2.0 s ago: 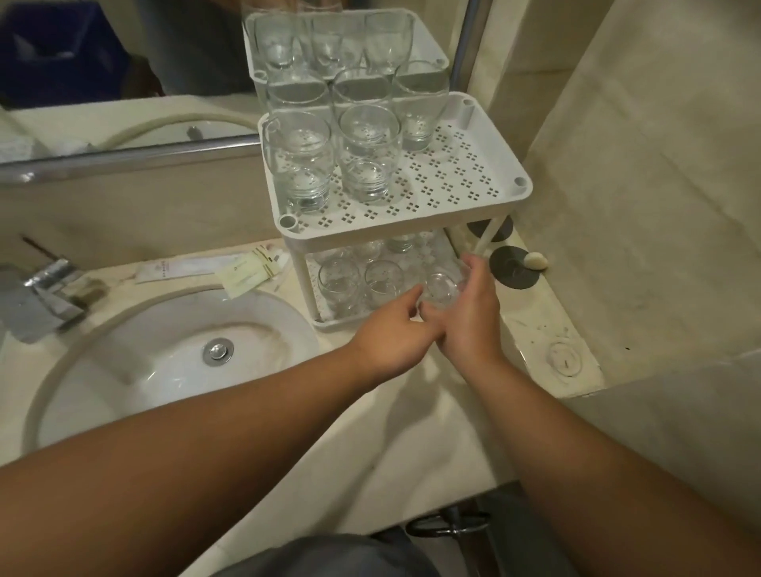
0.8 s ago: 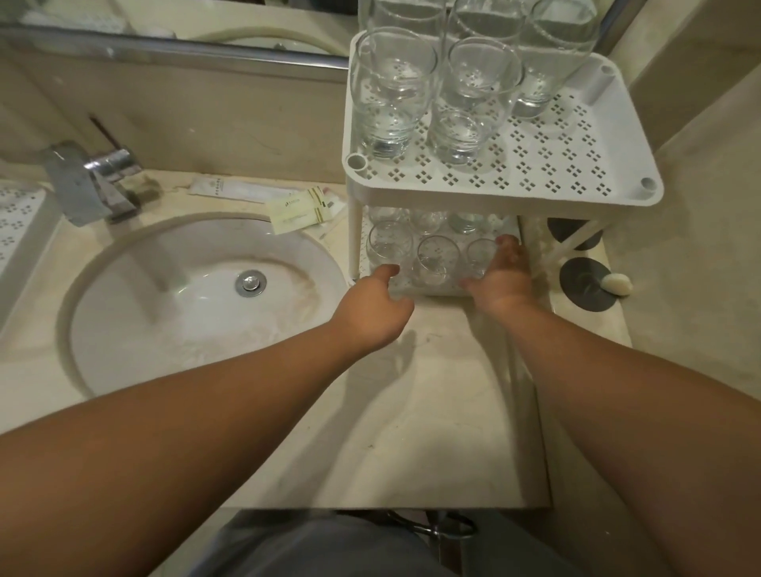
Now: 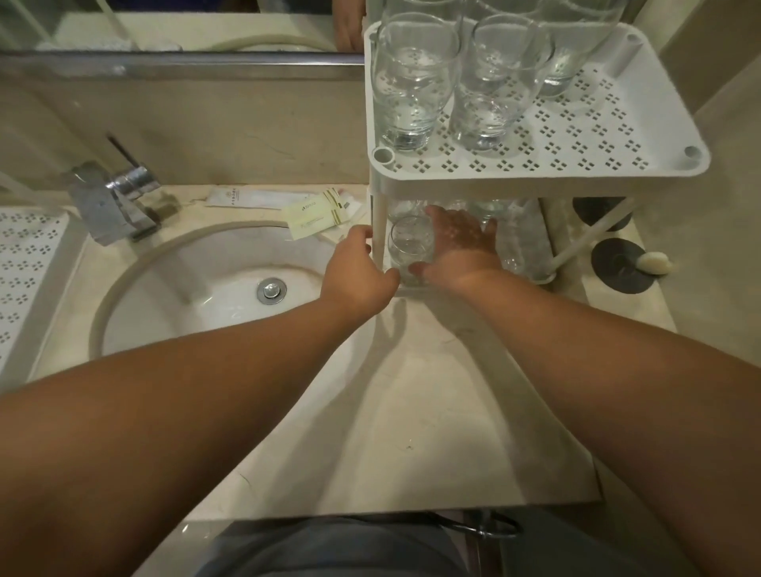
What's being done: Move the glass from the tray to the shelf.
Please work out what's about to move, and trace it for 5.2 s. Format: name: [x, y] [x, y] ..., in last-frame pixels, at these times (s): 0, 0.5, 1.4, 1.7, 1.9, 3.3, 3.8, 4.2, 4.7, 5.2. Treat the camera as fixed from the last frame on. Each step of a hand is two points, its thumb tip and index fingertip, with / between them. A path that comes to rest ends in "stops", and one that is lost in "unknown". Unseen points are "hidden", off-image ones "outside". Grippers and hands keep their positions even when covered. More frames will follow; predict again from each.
small clear glass: [410, 244] [409, 241] [407, 227] stops
small clear glass: [461, 253] [461, 253] [461, 253] [461, 253] [461, 253] [456, 224] stops
left hand: [396, 268]/[377, 238] [399, 265]/[395, 229] [399, 255]/[392, 220] [378, 274]/[356, 244] [397, 304]/[404, 299] [481, 262]/[480, 255] [425, 254]/[427, 255] [430, 252]/[431, 251] [439, 258]/[440, 257] [492, 259]/[502, 272]
right hand: [406, 263]/[429, 202] [404, 254]/[423, 214] [406, 247]/[418, 197] [413, 256]/[433, 202] [429, 262]/[460, 204] [461, 240]/[471, 208] [442, 247]/[465, 208] [442, 245]/[463, 205] [444, 251]/[473, 203] [489, 264]/[525, 218]

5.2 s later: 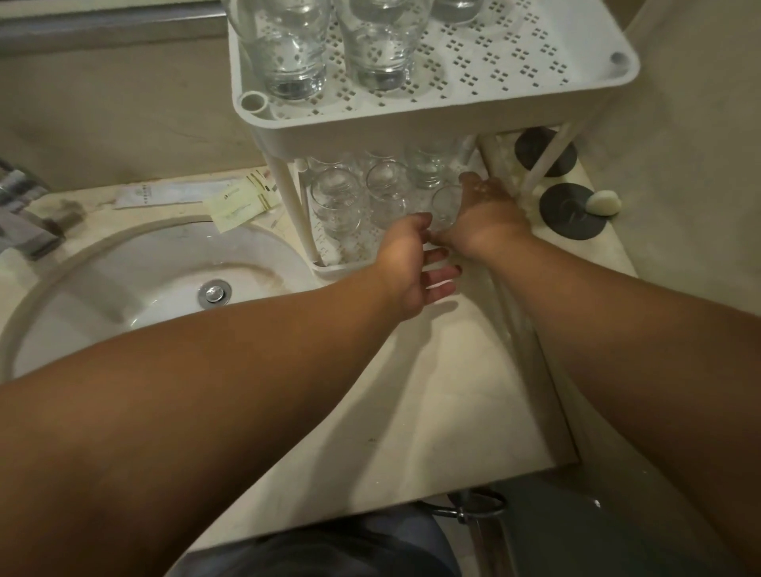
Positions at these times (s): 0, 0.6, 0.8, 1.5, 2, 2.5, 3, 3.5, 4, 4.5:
small clear glass: [447, 209] [438, 193] [436, 188] [434, 175] [434, 173] [434, 188] stops
tall clear tumbler: [285, 43] [285, 43] [285, 43] [285, 43] [285, 43] [285, 43] [285, 43] outside [311, 22] [333, 63]
tall clear tumbler: [383, 38] [383, 38] [383, 38] [383, 38] [383, 38] [383, 38] [383, 38] [392, 3] [394, 9] [414, 29]
left hand: [429, 221]/[444, 235] [429, 213]/[442, 213] [429, 210]/[442, 210] [437, 200]/[449, 203] [436, 199]/[446, 205] [430, 202]/[439, 211] [386, 165]/[404, 144] outside outside [341, 19]/outside
right hand: [432, 229]/[464, 174] [429, 213]/[451, 164] [425, 210]/[450, 163] [430, 198]/[448, 147] [430, 198]/[451, 144] [433, 215]/[491, 138] [410, 159]/[420, 91] [340, 1]/outside [341, 0]/outside [372, 10]/outside

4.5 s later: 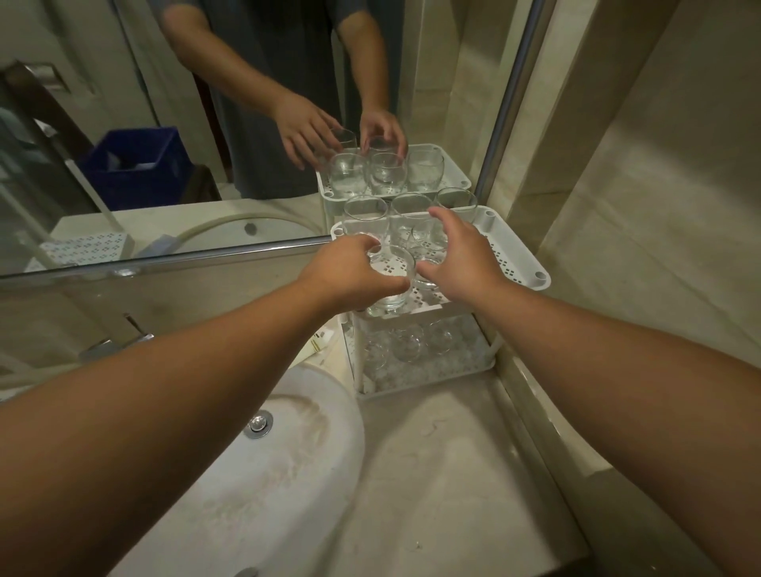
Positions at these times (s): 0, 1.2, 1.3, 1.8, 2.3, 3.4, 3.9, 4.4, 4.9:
tall clear tumbler: [430, 258] [474, 264] [481, 265] [508, 263] [511, 264] stops
tall clear tumbler: [455, 207] [455, 207] [455, 207] [455, 207] [455, 207] [451, 224] [471, 222] [476, 218] [485, 195]
left hand: [411, 277]/[377, 235] [408, 293]/[395, 251] [410, 291]/[396, 251] [408, 292]/[397, 250] [406, 293]/[394, 243] [386, 231]/[356, 188] [383, 236]/[358, 191] [379, 238]/[360, 189] [377, 242]/[358, 190]
right hand: [416, 261]/[431, 205] [460, 272]/[480, 218] [467, 274]/[488, 219] [492, 279]/[515, 225] [490, 281]/[518, 213] [437, 224]/[438, 184] [458, 226]/[457, 185] [464, 231]/[463, 178] [400, 238]/[385, 179]

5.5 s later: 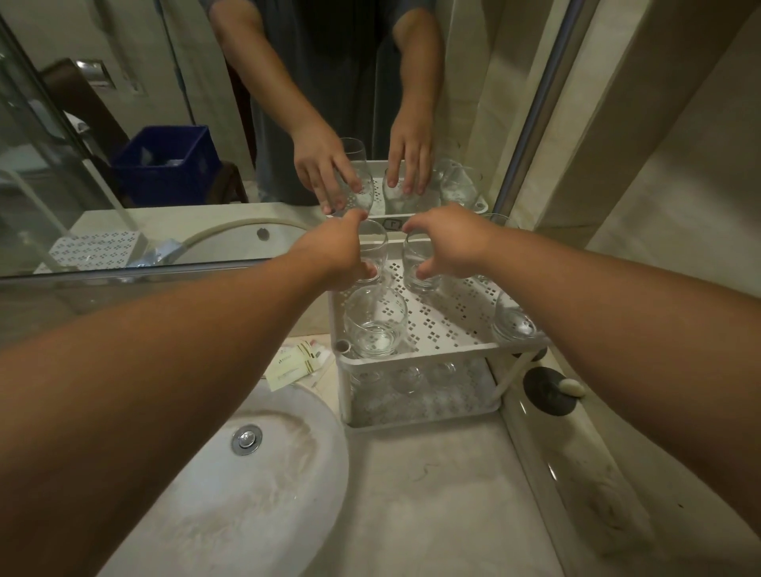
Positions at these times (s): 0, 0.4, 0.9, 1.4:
tall clear tumbler: [424, 259] [436, 277] stops
left hand: [373, 270]/[361, 211] [372, 273]/[361, 210] [372, 275]/[361, 209] [347, 273]/[340, 186]
right hand: [414, 275]/[404, 223] [428, 294]/[417, 241] [430, 292]/[419, 242] [413, 280]/[410, 216]

